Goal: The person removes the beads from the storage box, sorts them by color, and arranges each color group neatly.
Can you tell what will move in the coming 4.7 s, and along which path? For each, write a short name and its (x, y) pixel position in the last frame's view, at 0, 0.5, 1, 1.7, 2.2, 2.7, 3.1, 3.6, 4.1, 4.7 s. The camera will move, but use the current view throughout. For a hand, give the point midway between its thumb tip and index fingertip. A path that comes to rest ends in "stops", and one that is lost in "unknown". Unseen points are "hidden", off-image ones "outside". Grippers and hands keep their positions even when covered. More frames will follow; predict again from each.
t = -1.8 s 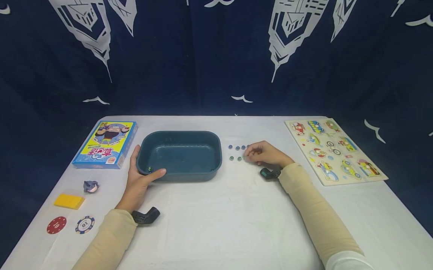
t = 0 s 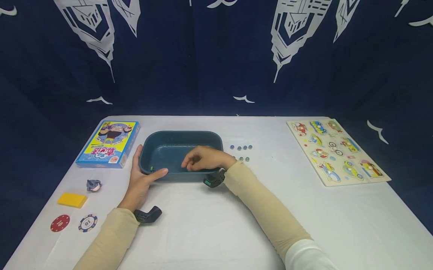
green glass bead: hidden hidden (189, 164) (240, 146) (254, 154) (253, 158) stops
right hand: (191, 169) (196, 172) (196, 164) (245, 147) (261, 156) (259, 159) (255, 146) (214, 152) (197, 169) (201, 171)

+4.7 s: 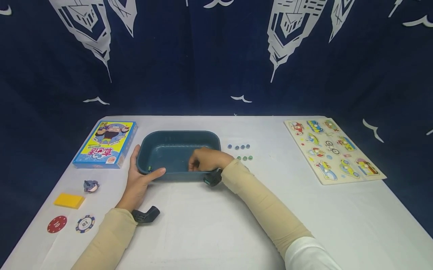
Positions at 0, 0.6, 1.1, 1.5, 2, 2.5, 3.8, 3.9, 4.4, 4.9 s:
blue glass bead: hidden (201, 151) (245, 133) (254, 142) stops
right hand: (198, 171) (206, 152) (250, 134) (259, 143) (259, 147) (256, 139) (187, 172) (187, 172) (196, 172) (195, 168)

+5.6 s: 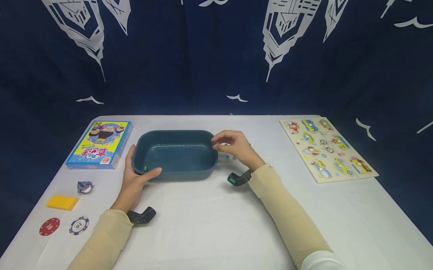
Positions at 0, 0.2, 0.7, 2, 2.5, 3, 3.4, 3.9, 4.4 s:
blue glass bead: (214, 143) (233, 133) (258, 140) (255, 145) stops
right hand: (218, 144) (237, 134) (262, 139) (247, 132) (193, 155) (172, 169) (171, 174) (173, 171) (194, 157)

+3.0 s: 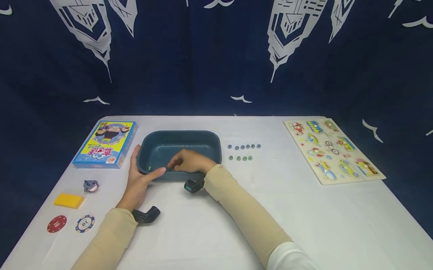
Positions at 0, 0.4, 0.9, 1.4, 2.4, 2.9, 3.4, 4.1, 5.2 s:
green glass bead: hidden hidden hidden (194, 157) (259, 153) (256, 157) stops
right hand: (176, 169) (175, 174) (177, 171) (198, 157) (264, 153) (261, 158) (261, 155) (214, 147) (169, 172)

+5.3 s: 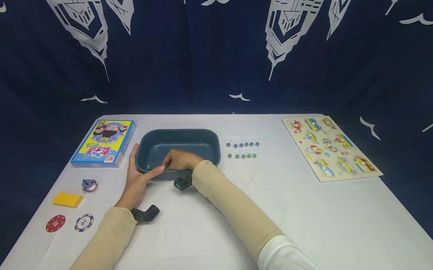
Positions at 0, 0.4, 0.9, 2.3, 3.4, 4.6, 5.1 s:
green glass bead: hidden hidden (183, 161) (261, 154) stops
right hand: (168, 172) (170, 171) (189, 160) (268, 154) (265, 149) (171, 159) (162, 170)

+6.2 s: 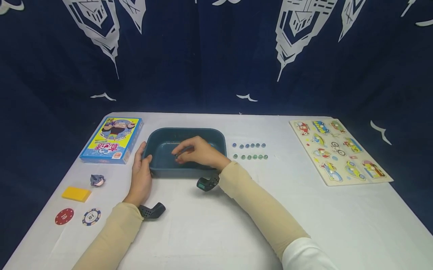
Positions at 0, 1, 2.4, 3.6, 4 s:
blue glass bead: (176, 157) (261, 130) (270, 144) stops
right hand: (181, 156) (265, 131) (275, 141) (188, 158) (172, 167)

